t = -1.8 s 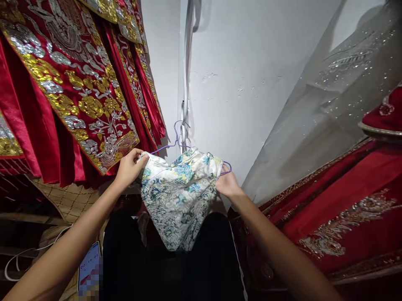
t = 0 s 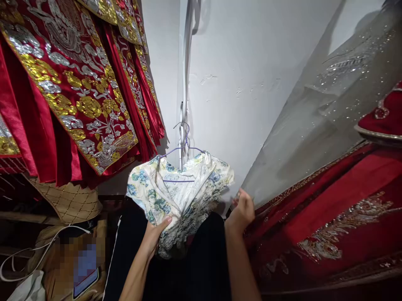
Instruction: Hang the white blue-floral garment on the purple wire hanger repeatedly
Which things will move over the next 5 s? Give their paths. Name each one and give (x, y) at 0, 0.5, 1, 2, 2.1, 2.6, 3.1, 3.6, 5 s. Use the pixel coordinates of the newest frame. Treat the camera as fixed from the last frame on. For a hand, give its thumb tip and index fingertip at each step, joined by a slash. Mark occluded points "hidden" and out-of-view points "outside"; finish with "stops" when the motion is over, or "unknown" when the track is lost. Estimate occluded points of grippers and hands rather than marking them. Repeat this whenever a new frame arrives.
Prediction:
white blue-floral garment: (178, 196) (173, 199) (181, 188) (175, 184) (172, 189) (182, 226) (186, 226) (174, 218) (192, 198)
left hand: (171, 216)/(163, 202) (161, 214)/(151, 206) (181, 229)/(180, 234) (127, 160)/(130, 162) (121, 177)/(123, 181) (164, 199)/(167, 205) (178, 220)/(176, 229) (142, 220)/(141, 219) (161, 162)/(166, 150)
right hand: (240, 194)/(238, 190) (183, 215)/(185, 229) (184, 205)/(183, 213) (183, 192)/(181, 201) (180, 204)/(178, 212) (187, 197)/(180, 208) (193, 204)/(190, 198) (195, 186)/(191, 182) unknown

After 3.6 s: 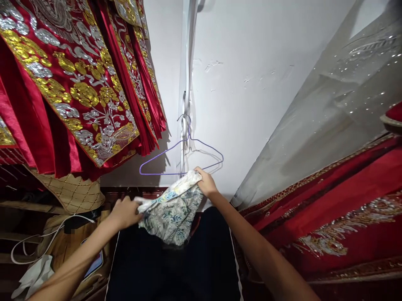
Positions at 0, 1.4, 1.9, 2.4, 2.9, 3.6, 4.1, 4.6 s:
white blue-floral garment: (174, 211) (193, 192) (195, 181) (194, 201) (162, 209) (178, 184) (185, 183) (185, 185)
purple wire hanger: (183, 157) (185, 153) (191, 138) (183, 142) (162, 178) (179, 144) (183, 146) (183, 146)
left hand: (143, 213)/(141, 211) (161, 155)/(167, 142) (163, 140)/(162, 143) (189, 149)/(193, 152) (128, 183)/(139, 184) (174, 190)/(179, 180) (192, 210)/(194, 219) (189, 172)/(187, 159)

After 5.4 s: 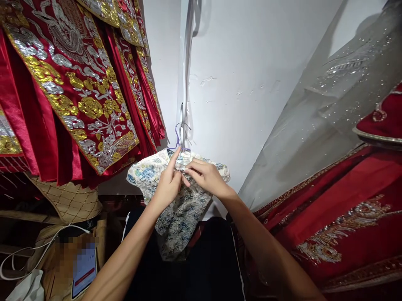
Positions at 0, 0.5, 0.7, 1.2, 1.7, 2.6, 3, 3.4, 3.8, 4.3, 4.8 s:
white blue-floral garment: (178, 201) (180, 198) (181, 197) (187, 195) (193, 187) (168, 232) (199, 242) (191, 257) (178, 213) (172, 213) (169, 205)
purple wire hanger: (178, 154) (178, 154) (178, 154) (178, 154) (178, 154) (178, 154) (178, 154) (178, 154) (178, 154) (178, 154) (186, 163)
left hand: (184, 172)/(183, 152) (184, 169)/(178, 148) (186, 168)/(181, 146) (181, 188)/(181, 169) (155, 171)/(160, 166) (151, 213)/(147, 207) (189, 215)/(184, 195) (191, 215)/(202, 230) (156, 210)/(149, 213) (140, 198)/(140, 198) (148, 162)/(156, 155)
right hand: (188, 170)/(185, 172) (186, 163)/(185, 169) (187, 161)/(186, 166) (201, 154)/(199, 159) (263, 168)/(255, 168) (186, 209)/(182, 213) (204, 200)/(185, 208) (184, 231)/(184, 240) (200, 180)/(197, 183) (194, 178)/(200, 184) (200, 188)/(193, 176)

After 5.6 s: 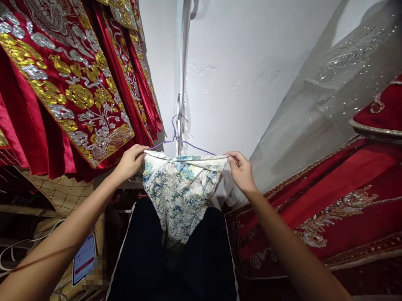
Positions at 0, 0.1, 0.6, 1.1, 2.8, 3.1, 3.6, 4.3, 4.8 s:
white blue-floral garment: (182, 192) (181, 191) (151, 204) (155, 193) (178, 191) (181, 188) (155, 210) (177, 186) (168, 191)
purple wire hanger: (182, 152) (182, 151) (180, 155) (180, 155) (177, 149) (175, 149) (128, 154) (191, 148) (174, 152)
left hand: (146, 154)/(152, 150) (144, 153)/(150, 150) (144, 153)/(151, 151) (144, 155)/(151, 152) (144, 152)/(142, 160) (153, 150)/(151, 151) (130, 134)/(142, 150) (155, 182)/(162, 182) (168, 207)/(168, 199)
right hand: (229, 158)/(224, 157) (231, 155)/(227, 155) (190, 185)/(187, 183) (166, 196)/(159, 189) unknown

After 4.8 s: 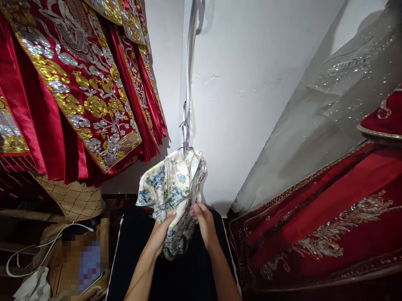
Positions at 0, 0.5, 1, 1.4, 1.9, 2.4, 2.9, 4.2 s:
white blue-floral garment: (175, 196) (179, 194) (176, 189) (177, 190) (184, 193) (173, 190) (189, 203) (181, 205)
left hand: (176, 213)/(174, 205) (174, 213)/(172, 206) (183, 215)/(184, 212) (183, 218)/(184, 220) (181, 171)/(184, 165) (125, 171)/(129, 171) (161, 191)/(165, 190) (158, 205)/(158, 206)
right hand: (196, 203)/(192, 207) (193, 204)/(195, 218) (184, 213)/(185, 224) (192, 178)/(191, 184) (187, 171)/(184, 179) (184, 206)/(184, 215) (194, 202)/(190, 212) (197, 164)/(195, 161)

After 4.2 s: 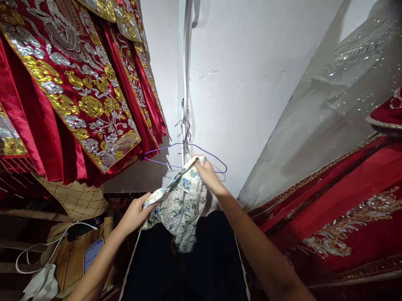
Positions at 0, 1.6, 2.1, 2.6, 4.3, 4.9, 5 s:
white blue-floral garment: (180, 203) (181, 207) (188, 199) (186, 194) (180, 186) (183, 192) (184, 191)
left hand: (157, 204)/(157, 205) (155, 160)/(164, 154) (153, 150)/(153, 150) (152, 155)/(151, 163) (177, 202)/(182, 187) (184, 193)/(182, 194) (184, 191)/(182, 193)
right hand: (196, 162)/(194, 159) (208, 187)/(206, 168) (230, 173)/(229, 173) unknown

